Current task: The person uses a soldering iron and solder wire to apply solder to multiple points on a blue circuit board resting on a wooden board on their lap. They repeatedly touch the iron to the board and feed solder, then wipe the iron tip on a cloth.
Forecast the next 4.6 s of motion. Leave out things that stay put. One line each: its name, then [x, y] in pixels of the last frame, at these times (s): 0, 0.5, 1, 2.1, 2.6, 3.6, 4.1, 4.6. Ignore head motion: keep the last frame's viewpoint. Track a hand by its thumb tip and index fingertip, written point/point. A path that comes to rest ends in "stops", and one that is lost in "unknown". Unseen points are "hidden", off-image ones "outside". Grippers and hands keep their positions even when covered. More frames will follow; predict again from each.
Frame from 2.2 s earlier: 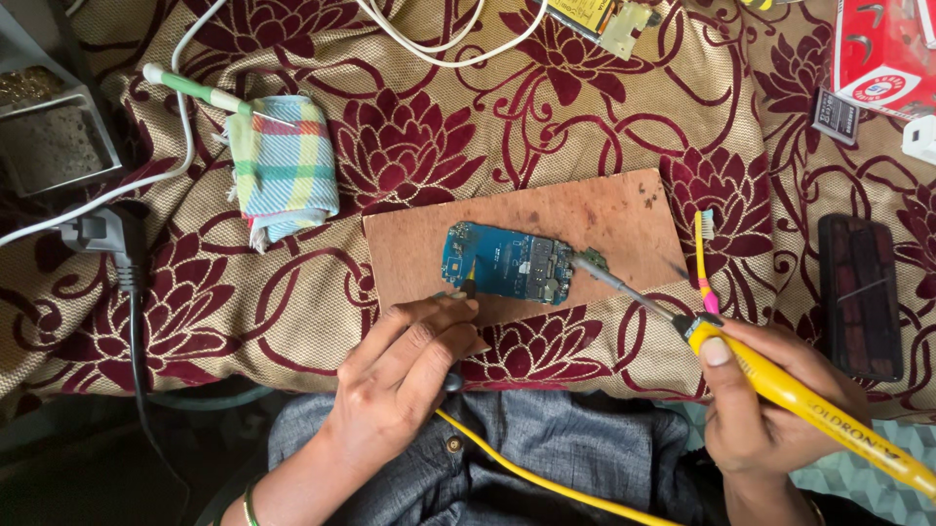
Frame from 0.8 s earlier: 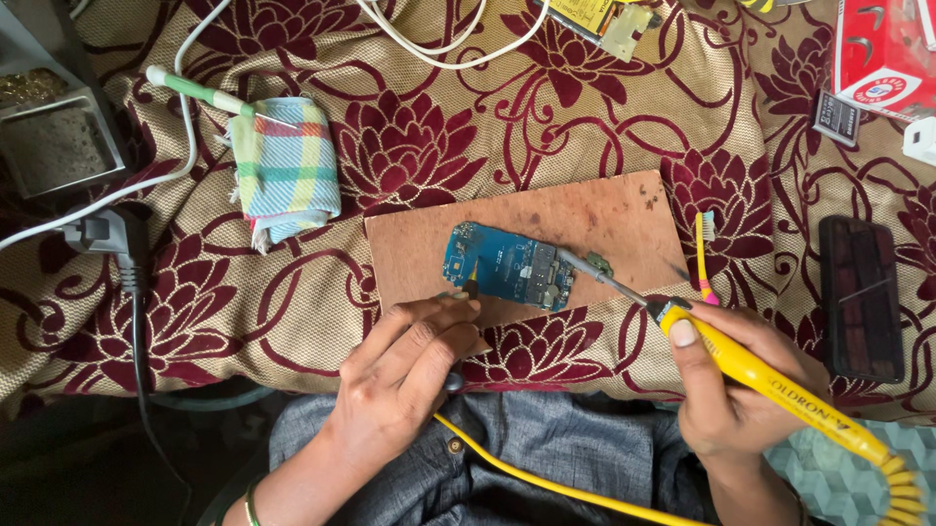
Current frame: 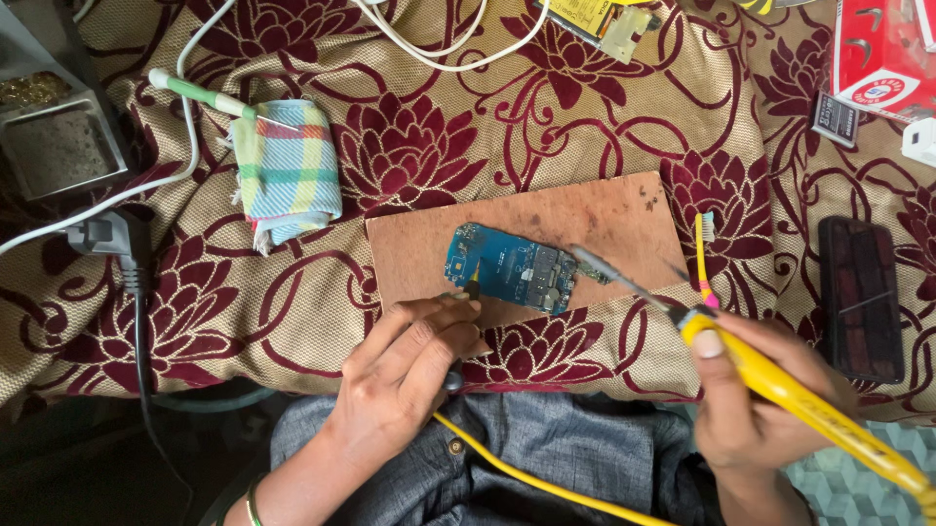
yellow soldering iron: [760, 373] [756, 372] [753, 380] [737, 425] [754, 413] [769, 383] [753, 419] [762, 397]
screwdriver with round grey cap: [453, 373] [444, 369] [429, 356] [428, 357] [428, 356] [434, 358] stops
left hand: [472, 349]/[472, 324] [483, 338]/[471, 311] stops
right hand: [707, 330]/[722, 317] [703, 332]/[715, 317] [707, 340]/[721, 327] [690, 378]/[705, 361] [705, 369]/[718, 353] [723, 357]/[731, 344] [697, 370]/[709, 345] [710, 362]/[717, 342]

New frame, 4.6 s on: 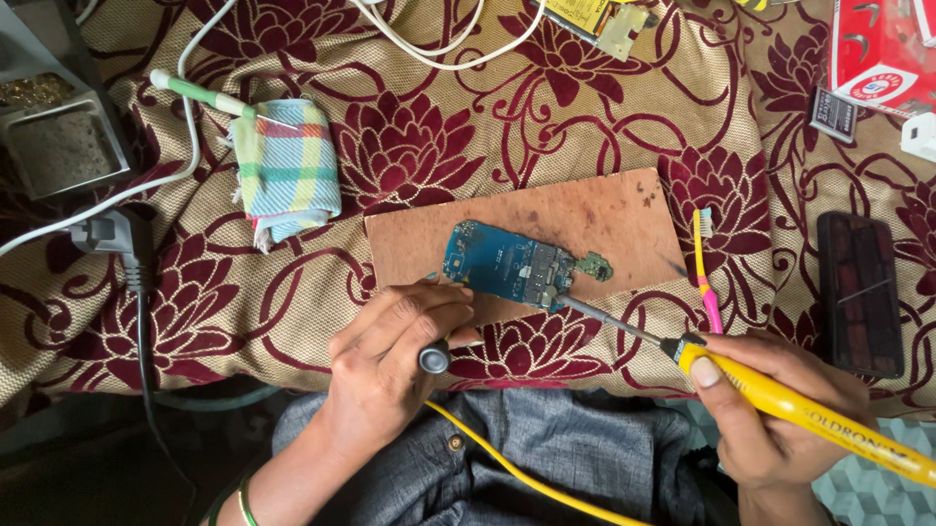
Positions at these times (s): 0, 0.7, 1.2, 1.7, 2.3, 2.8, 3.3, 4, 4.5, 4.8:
yellow soldering iron: [760, 390] [756, 402] [766, 380] [769, 387] [767, 380] [773, 409] [746, 412] [746, 404] [727, 392] [735, 393]
right hand: [709, 356]/[716, 335] [702, 371]/[712, 337] [710, 349]/[716, 326] [717, 361]/[726, 337] [712, 349]/[718, 327] [725, 370]/[736, 348] [697, 370]/[708, 346] [706, 361]/[719, 342] [684, 352]/[695, 332] [698, 355]/[709, 334]

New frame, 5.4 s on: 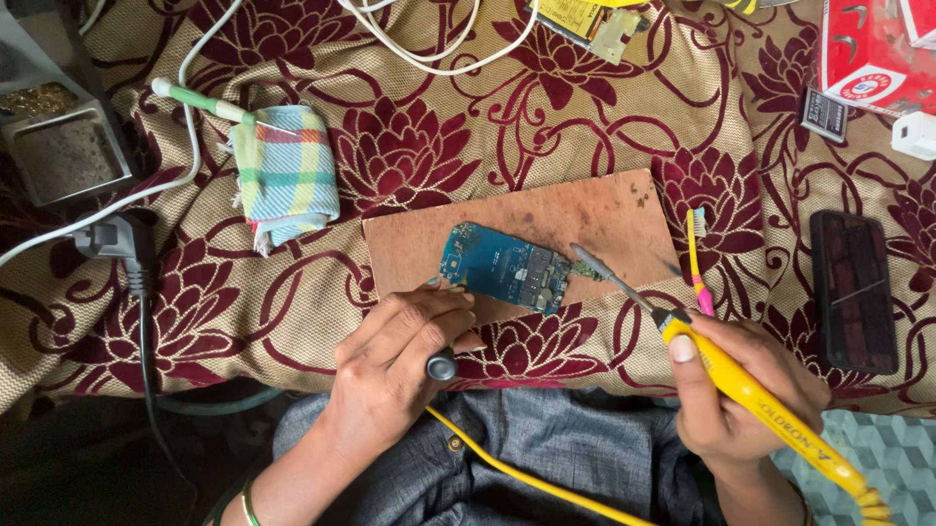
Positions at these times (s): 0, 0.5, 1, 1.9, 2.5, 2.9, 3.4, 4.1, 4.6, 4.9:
yellow soldering iron: [728, 376] [724, 373] [723, 371] [727, 375] [711, 376] [769, 307] [777, 347] [763, 379] [732, 418] [713, 412]
right hand: [686, 333]/[700, 317] [682, 337]/[697, 322] [681, 334]/[693, 317] [680, 336]/[694, 323] [669, 339]/[684, 319] [728, 291]/[722, 285] [731, 322]/[727, 315] [716, 343]/[721, 331] [696, 368]/[711, 351] [675, 366]/[691, 347]

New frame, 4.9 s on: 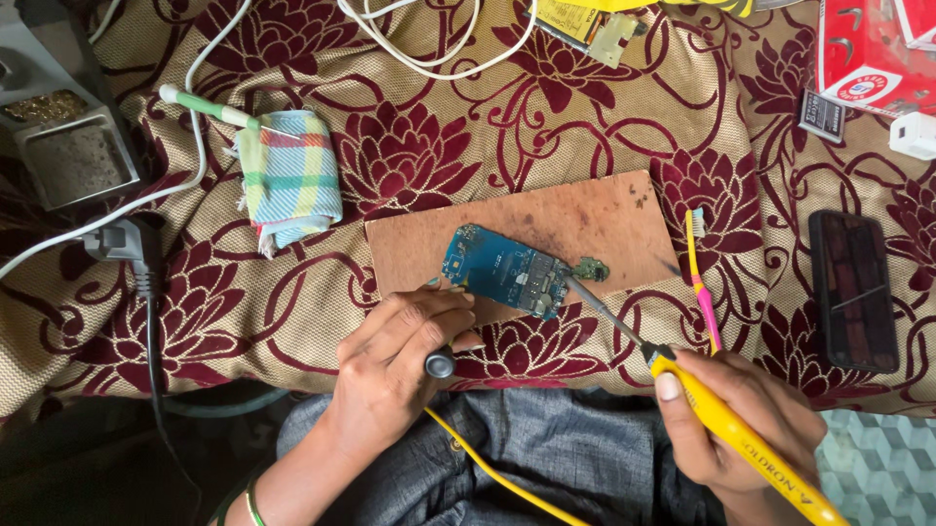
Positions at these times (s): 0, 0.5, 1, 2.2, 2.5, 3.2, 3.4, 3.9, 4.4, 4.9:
yellow soldering iron: [711, 409] [699, 412] [750, 397] [716, 415] [664, 425] [655, 426] [640, 417] [649, 423] [648, 414] [613, 443]
screwdriver with round grey cap: [439, 361] [439, 361] [439, 361] [419, 349] [412, 327] [410, 305] [409, 300] [405, 291] stops
blue circuit board: [506, 272] [506, 272] [506, 272] [503, 274] [495, 260] [489, 254] stops
left hand: [478, 336]/[465, 310] [479, 333]/[464, 310] [476, 336]/[464, 310] [449, 322]/[441, 305] [431, 299]/[434, 283] [453, 296]/[434, 288] [451, 290]/[436, 282] [440, 281]/[428, 275] stops
right hand: [672, 363]/[688, 345] [663, 368]/[677, 347] [705, 358]/[711, 338] [675, 374]/[681, 354] [627, 387]/[638, 364] [625, 394]/[639, 383] [615, 387]/[629, 364] [619, 390]/[636, 371] [611, 380]/[626, 360] [584, 411]/[598, 382]

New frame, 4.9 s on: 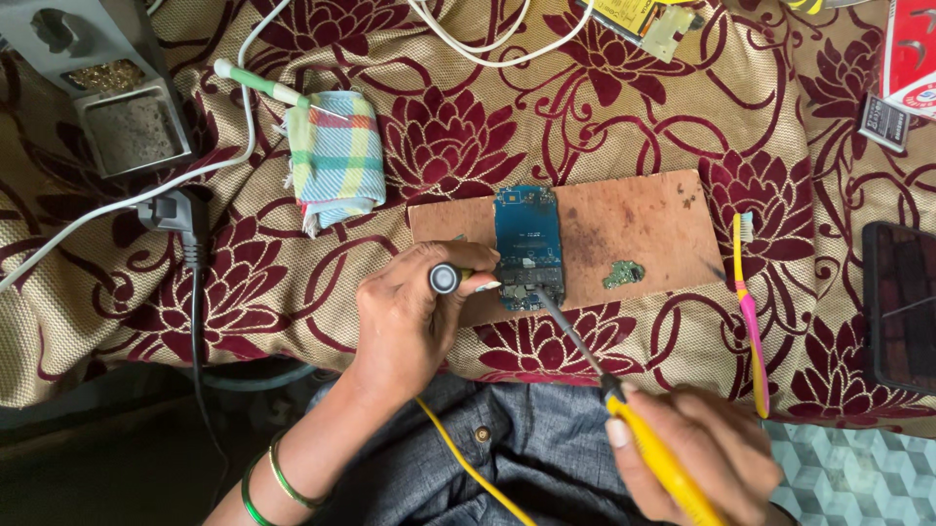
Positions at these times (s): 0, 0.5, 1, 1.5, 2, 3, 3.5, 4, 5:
yellow soldering iron: [651, 449] [633, 461] [664, 443] [659, 438] [696, 433] [666, 467] [670, 449] [636, 462] [647, 461]
screwdriver with round grey cap: [453, 276] [452, 280] [454, 283] [456, 284] [457, 285] [468, 295] stops
left hand: [484, 271]/[473, 260] [482, 276]/[479, 264] [478, 276]/[476, 265] [481, 279]/[481, 267] [482, 280]/[480, 268] [480, 291]/[487, 279] [481, 292]/[487, 280] [487, 291]/[487, 277] [479, 293]/[489, 279]
right hand: [621, 414]/[638, 385] [606, 423]/[617, 395] [632, 406]/[651, 383] [628, 401]/[649, 380] [658, 389]/[680, 371] [637, 434]/[649, 411] [635, 412]/[652, 389] [611, 429]/[622, 399] [617, 424]/[631, 396]

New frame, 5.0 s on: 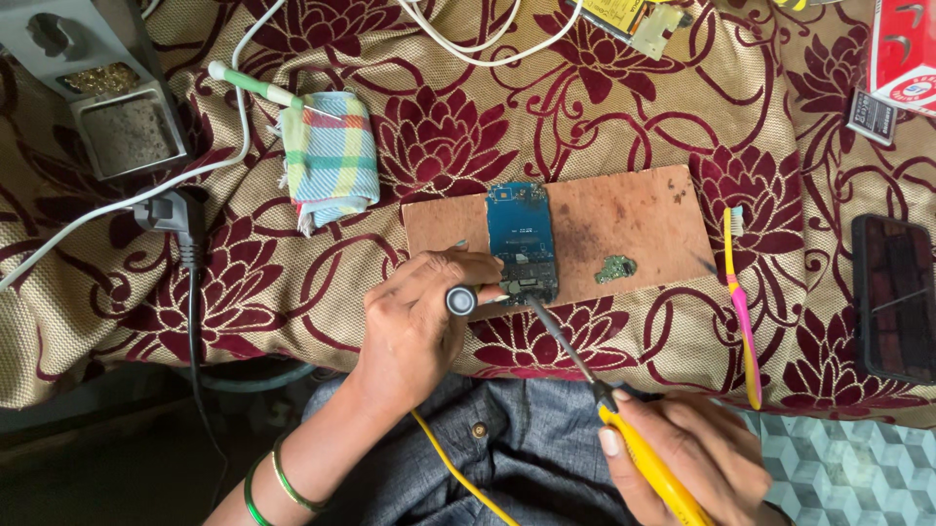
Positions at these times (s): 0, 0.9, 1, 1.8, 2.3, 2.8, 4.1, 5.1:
yellow soldering iron: [643, 456] [626, 454] [633, 457] [738, 372] [713, 419] [631, 462] [736, 358] [644, 459]
right hand: [613, 420]/[627, 392] [599, 420]/[608, 393] [608, 423]/[618, 395] [686, 351]/[684, 328] [676, 390]/[679, 364] [599, 425]/[611, 398] [688, 341]/[682, 325] [613, 422]/[622, 395]

